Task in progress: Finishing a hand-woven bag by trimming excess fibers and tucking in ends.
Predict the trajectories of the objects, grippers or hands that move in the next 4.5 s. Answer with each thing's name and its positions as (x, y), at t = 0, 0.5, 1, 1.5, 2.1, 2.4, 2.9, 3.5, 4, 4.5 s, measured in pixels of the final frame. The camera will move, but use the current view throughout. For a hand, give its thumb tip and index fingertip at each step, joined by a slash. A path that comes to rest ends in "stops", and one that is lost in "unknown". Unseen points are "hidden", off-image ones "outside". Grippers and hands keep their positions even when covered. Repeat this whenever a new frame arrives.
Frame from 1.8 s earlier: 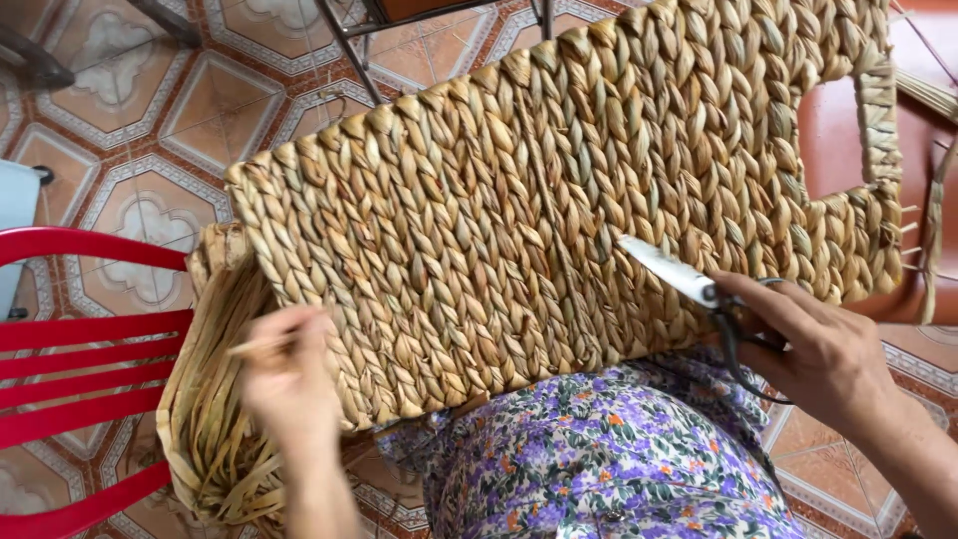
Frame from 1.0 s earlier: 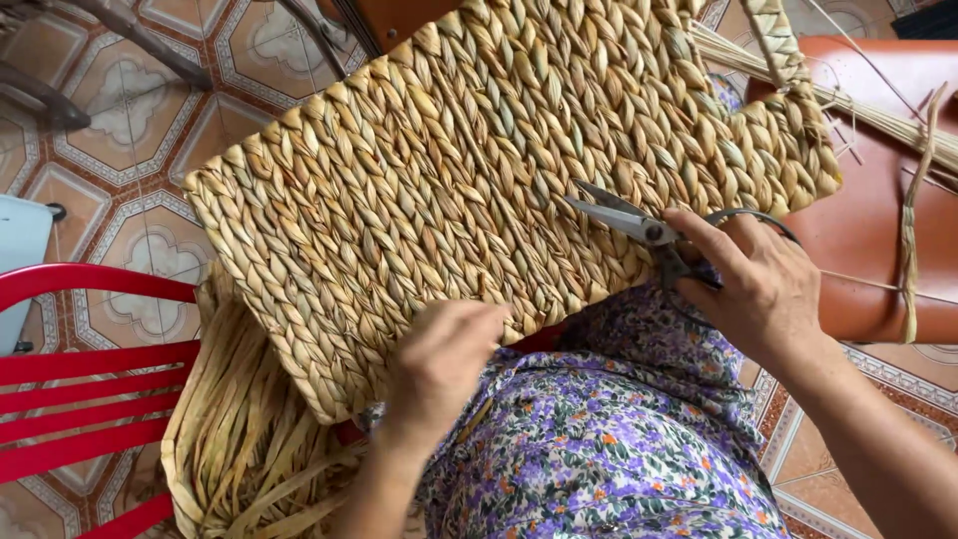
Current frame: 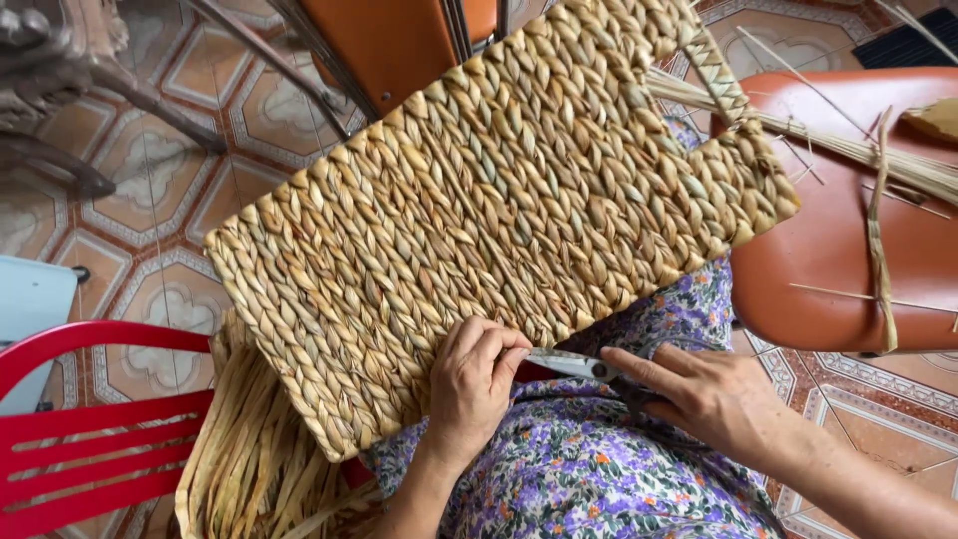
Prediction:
woven straw bag panel: (491, 228) (495, 228) (514, 256) (507, 253) stops
black-handled scissors: (602, 370) (669, 326) (686, 331) (679, 341) (670, 334) (736, 334) (733, 316) (738, 318) (743, 330) (735, 316)
left hand: (528, 349)/(520, 347) (544, 381)/(536, 324) (506, 396)/(526, 363) (609, 385)/(604, 283) (619, 384)/(607, 275) (638, 365)/(608, 269) (671, 322)/(659, 240) (653, 292)/(655, 244) (665, 261)/(664, 250) (666, 260)/(663, 250)
right hand: (647, 413)/(601, 343) (695, 378)/(683, 311) (699, 365)/(680, 309) (697, 377)/(675, 324) (676, 371)/(657, 317) (749, 376)/(734, 319) (741, 352)/(723, 297) (745, 359)/(725, 298) (750, 390)/(758, 304) (750, 375)/(749, 288)

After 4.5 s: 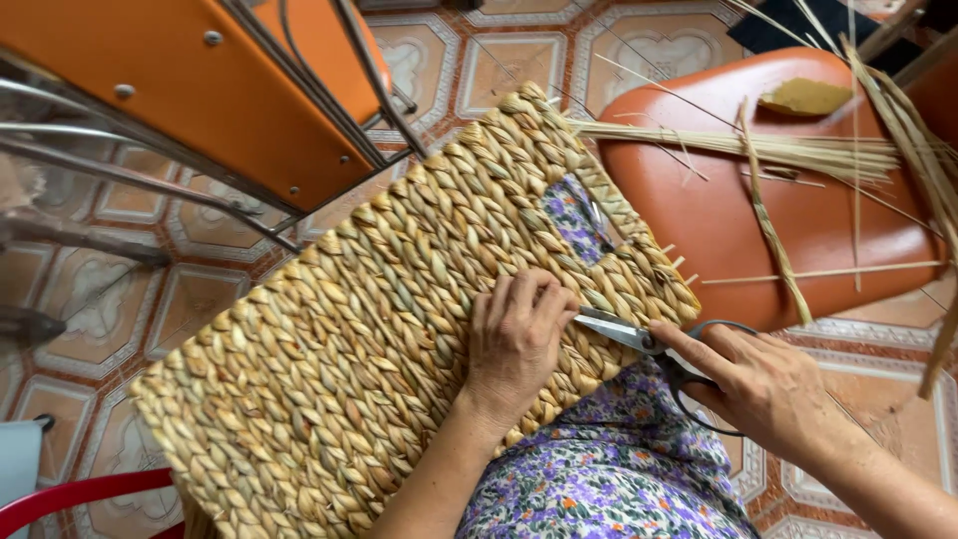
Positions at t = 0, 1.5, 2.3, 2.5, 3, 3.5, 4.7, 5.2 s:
woven straw bag panel: (419, 337) (403, 351) (416, 368) (408, 375) (406, 370) (425, 376) (457, 370) (292, 211)
black-handled scissors: (653, 341) (732, 354) (590, 326) (561, 331) (549, 321) (573, 304) (748, 213) (746, 164)
left hand: (570, 308)/(564, 301) (645, 337)/(644, 283) (595, 359)/(592, 352) (508, 307)/(486, 280) (500, 295)/(479, 264) (511, 304)/(493, 272) (352, 280)/(361, 281) (68, 216)/(102, 225)
right hand: (684, 394)/(654, 314) (732, 397)/(723, 338) (636, 370)/(624, 299) (596, 358)/(583, 292) (592, 338)/(575, 283) (632, 329)/(611, 275) (753, 241)/(782, 208) (738, 181)/(751, 158)

